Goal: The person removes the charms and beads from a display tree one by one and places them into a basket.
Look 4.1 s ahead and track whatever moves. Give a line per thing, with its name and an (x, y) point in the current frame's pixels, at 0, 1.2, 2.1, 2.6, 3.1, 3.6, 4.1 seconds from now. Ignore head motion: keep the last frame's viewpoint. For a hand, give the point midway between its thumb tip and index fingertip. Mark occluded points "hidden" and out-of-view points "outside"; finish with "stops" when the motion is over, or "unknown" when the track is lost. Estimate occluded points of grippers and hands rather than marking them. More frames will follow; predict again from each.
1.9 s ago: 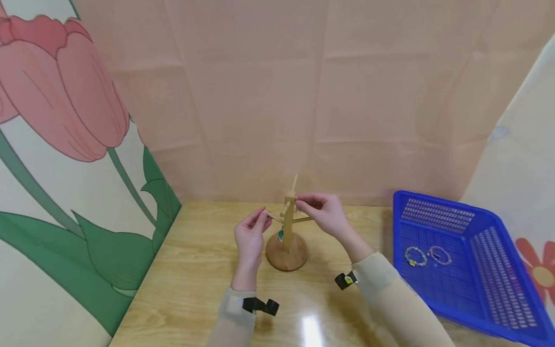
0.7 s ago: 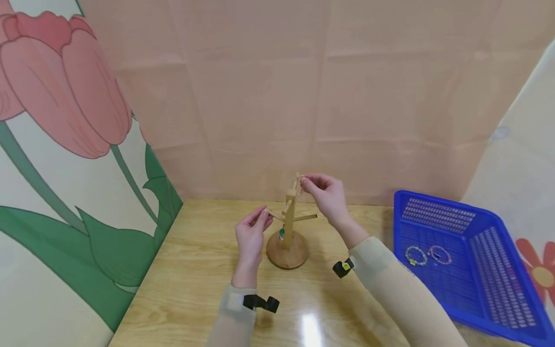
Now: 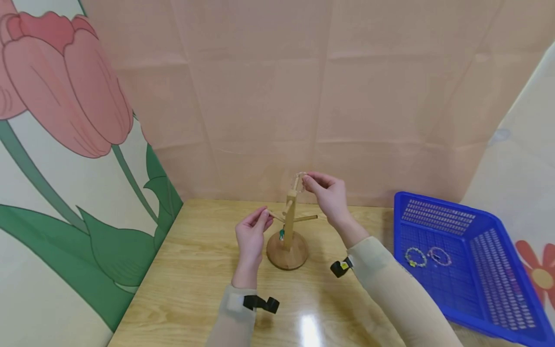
pale pink bead bracelet with pink charm: (300, 182) (300, 180) (313, 182) (326, 182) (358, 191) (393, 217) (413, 233)
right hand: (315, 175) (313, 171) (323, 173) (337, 174) (369, 183) (406, 209) (426, 228)

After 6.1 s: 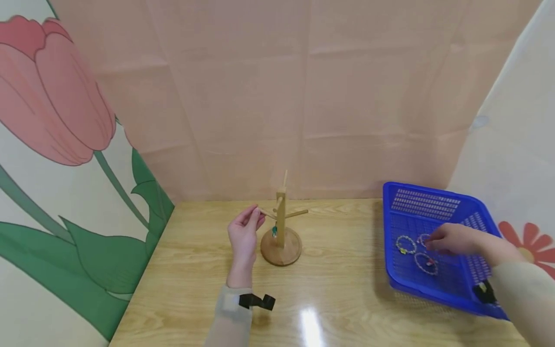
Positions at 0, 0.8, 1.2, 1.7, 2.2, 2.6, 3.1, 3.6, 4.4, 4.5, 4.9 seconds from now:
wooden display tree: (281, 225) (281, 225) (281, 225) (283, 224) (290, 220) (294, 220) (296, 220) (298, 221) (303, 222) stops
left hand: (269, 208) (269, 209) (269, 210) (271, 211) (278, 214) (286, 219) (293, 225) (296, 226) (313, 232) (313, 231) (286, 204)

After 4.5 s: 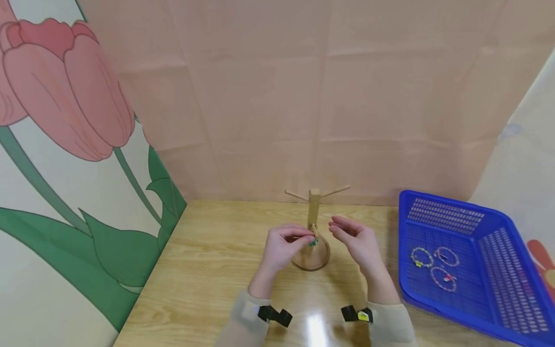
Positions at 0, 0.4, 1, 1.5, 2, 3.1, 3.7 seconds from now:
green charm keychain: (313, 241) (313, 241) (313, 241) (312, 240) (313, 238) (321, 247) (328, 245)
left hand: (322, 235) (296, 207) (300, 190) stops
right hand: (342, 222) (334, 225) (328, 226) (327, 225) (328, 225) (337, 233) (343, 229)

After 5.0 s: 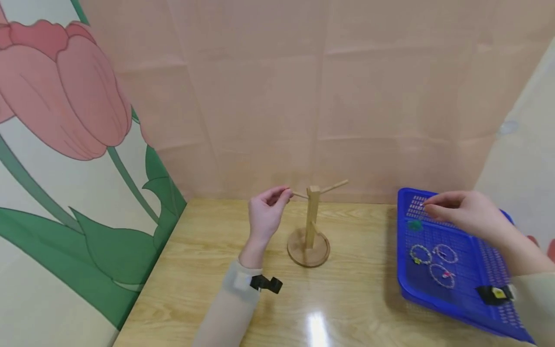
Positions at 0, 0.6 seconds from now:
green charm keychain: (416, 223) (424, 253)
right hand: (434, 208) (443, 236)

